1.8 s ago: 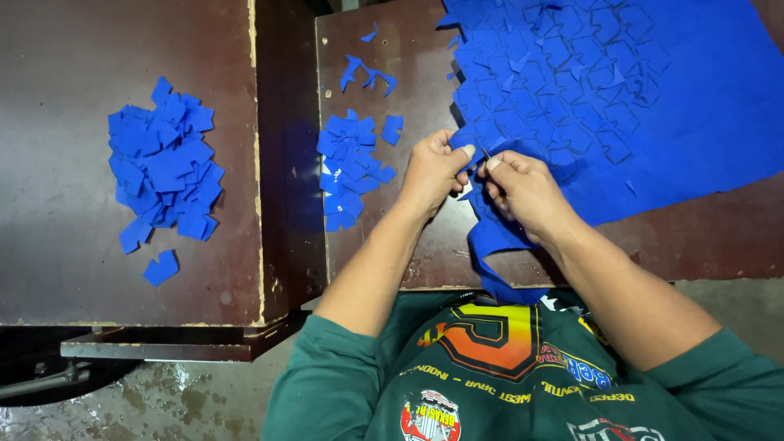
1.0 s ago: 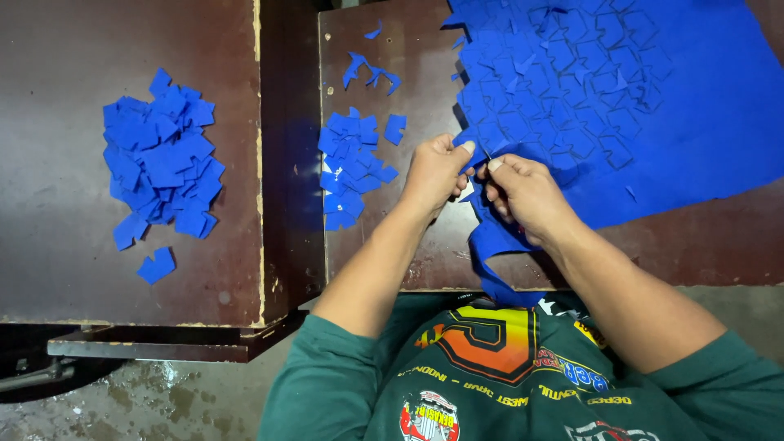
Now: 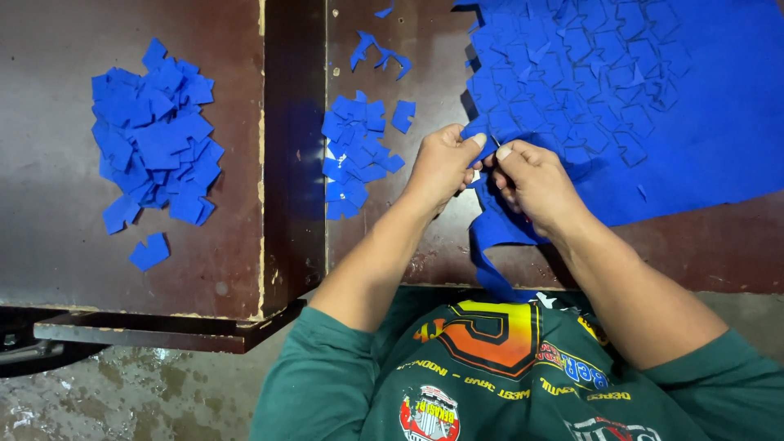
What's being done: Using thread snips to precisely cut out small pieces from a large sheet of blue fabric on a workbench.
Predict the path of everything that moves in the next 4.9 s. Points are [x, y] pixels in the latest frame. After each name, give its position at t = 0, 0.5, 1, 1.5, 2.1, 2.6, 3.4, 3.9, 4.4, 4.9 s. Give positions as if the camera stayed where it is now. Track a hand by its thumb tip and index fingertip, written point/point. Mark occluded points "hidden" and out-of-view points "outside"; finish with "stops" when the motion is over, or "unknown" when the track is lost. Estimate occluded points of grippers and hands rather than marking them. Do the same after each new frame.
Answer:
large blue fabric sheet: [619, 105] [616, 105] [617, 108] [616, 108] [619, 121] [641, 134] [632, 139] [629, 137] [630, 139] [635, 135]
red-handled thread snips: [500, 151] [498, 150] [498, 148] [496, 147] [576, 105] [515, 207] [504, 184] [497, 162] stops
right hand: [498, 150]/[493, 171] [498, 151]/[489, 167] [499, 150]/[490, 166] [498, 150]/[490, 165] [575, 112]/[562, 109] [506, 177]/[494, 188] [499, 155]/[489, 169] [493, 149]/[485, 170] stops

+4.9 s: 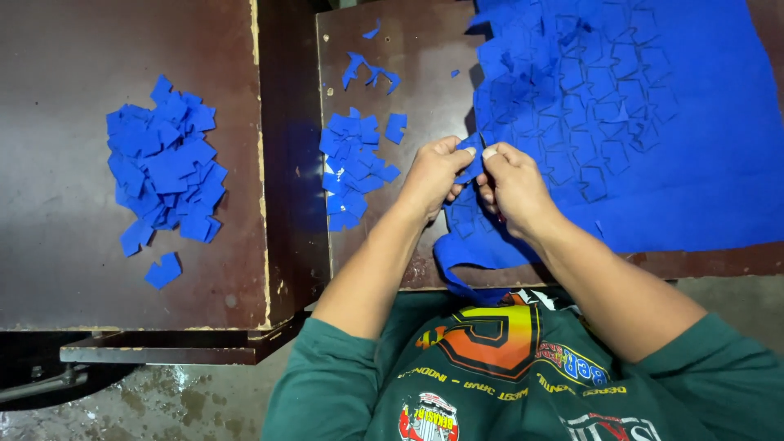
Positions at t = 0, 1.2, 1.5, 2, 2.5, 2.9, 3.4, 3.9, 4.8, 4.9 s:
large blue fabric sheet: [619, 129] [632, 138] [642, 132] [664, 135] [690, 150] [681, 136] [681, 123] [683, 136] stops
red-handled thread snips: [488, 159] [539, 210] [525, 147] [558, 142] [591, 138] [551, 101] [563, 111] [549, 147] [539, 138] [540, 137]
left hand: [472, 153]/[473, 161] [495, 131]/[497, 130] [488, 142]/[491, 144] [517, 106]/[513, 110] [547, 110]/[535, 113] [519, 108]/[518, 113] [514, 91]/[518, 97] [516, 99]/[521, 106] [522, 105]/[527, 111] [524, 104]/[529, 110]
right hand: [484, 150]/[478, 169] [547, 172]/[536, 166] [527, 112]/[512, 99] [573, 122]/[572, 107] [610, 109]/[595, 100] [550, 80]/[533, 75] [559, 83]/[540, 84] [559, 100]/[541, 103] [549, 116]/[534, 125] [549, 117]/[533, 126]

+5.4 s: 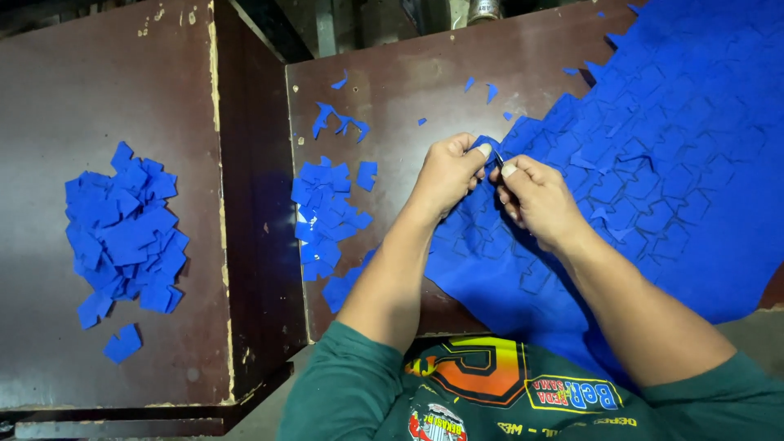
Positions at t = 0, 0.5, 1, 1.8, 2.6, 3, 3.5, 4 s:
red-handled thread snips: [502, 169] [501, 169] [501, 166] [500, 163] [498, 157] [511, 162] [565, 122] [548, 136]
left hand: [485, 151]/[490, 158] [485, 153]/[488, 161] [488, 155]/[491, 163] [489, 160]/[489, 167] [482, 160]/[486, 169] [484, 162]/[490, 161] [466, 149]/[472, 134] [497, 148]/[492, 137]
right hand: [504, 168]/[494, 179] [504, 169]/[493, 178] [503, 165]/[492, 173] [503, 163]/[492, 171] [501, 161]/[490, 167] [512, 150]/[497, 156] [550, 127]/[557, 120] [529, 148]/[530, 128]

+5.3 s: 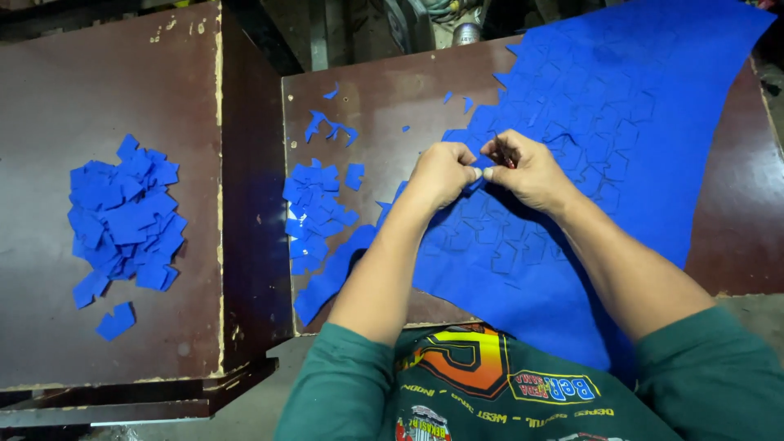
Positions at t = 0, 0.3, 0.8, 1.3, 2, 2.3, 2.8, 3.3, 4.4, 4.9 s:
large blue fabric sheet: [576, 165] [578, 162] [561, 164] [559, 165] [558, 168] [559, 168] [557, 166] stops
red-handled thread snips: [506, 154] [518, 159] [487, 175] [480, 182] [482, 186] [485, 185] [482, 177] [481, 181] [479, 170] [478, 168]
left hand: [474, 175]/[476, 166] [467, 153]/[467, 147] [460, 143]/[459, 141] [455, 139]/[455, 138] [455, 143]/[453, 142] [456, 144]/[455, 143] [461, 144]/[459, 148] [461, 148]/[462, 154] stops
right hand: [486, 172]/[486, 149] [514, 142]/[496, 132] [490, 165]/[474, 156] [481, 170]/[465, 164] [481, 171]/[468, 163] [486, 170]/[472, 160] [484, 167]/[469, 162] [483, 168]/[465, 166] [481, 166]/[469, 172] [480, 165]/[468, 171]

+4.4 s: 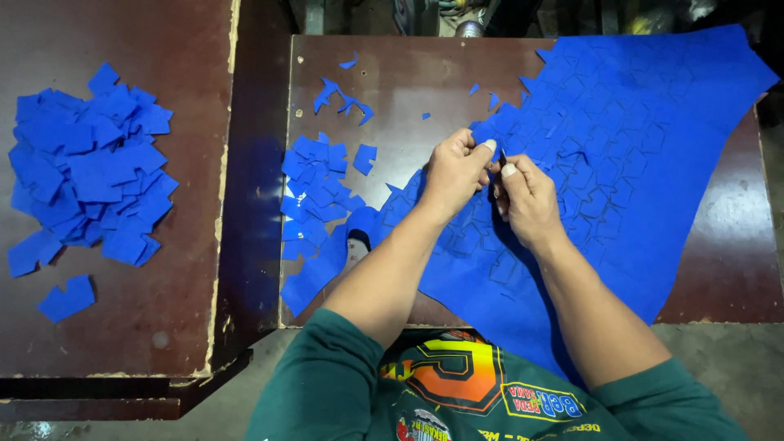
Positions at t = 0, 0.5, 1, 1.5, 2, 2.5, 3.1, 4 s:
left hand: [491, 146]/[492, 155] [492, 148]/[492, 154] [492, 148]/[494, 156] [494, 151]/[495, 157] [495, 155]/[495, 162] [500, 158]/[497, 166] [502, 161]/[500, 165] [481, 146]/[483, 143]
right hand: [507, 167]/[492, 172] [506, 167]/[491, 171] [508, 166]/[492, 170] [509, 166]/[493, 170] [511, 165]/[496, 173] [512, 164]/[497, 169] [514, 161]/[499, 170] [514, 164]/[499, 157]

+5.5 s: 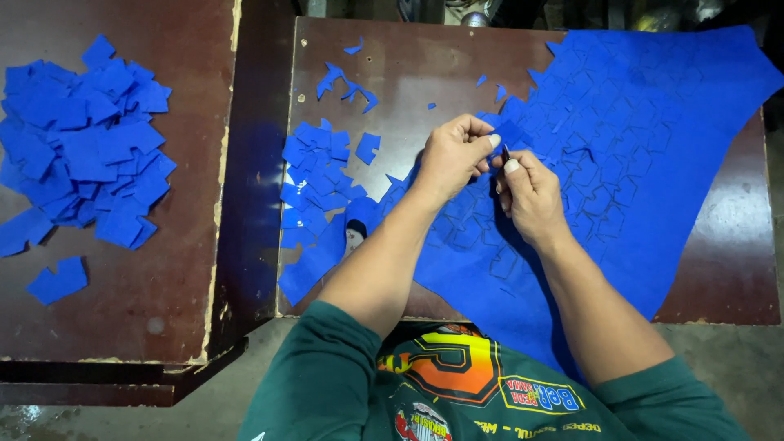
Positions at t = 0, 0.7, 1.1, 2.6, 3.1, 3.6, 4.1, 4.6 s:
red-handled thread snips: [506, 162] [504, 161] [506, 161] [507, 160] [513, 171] stops

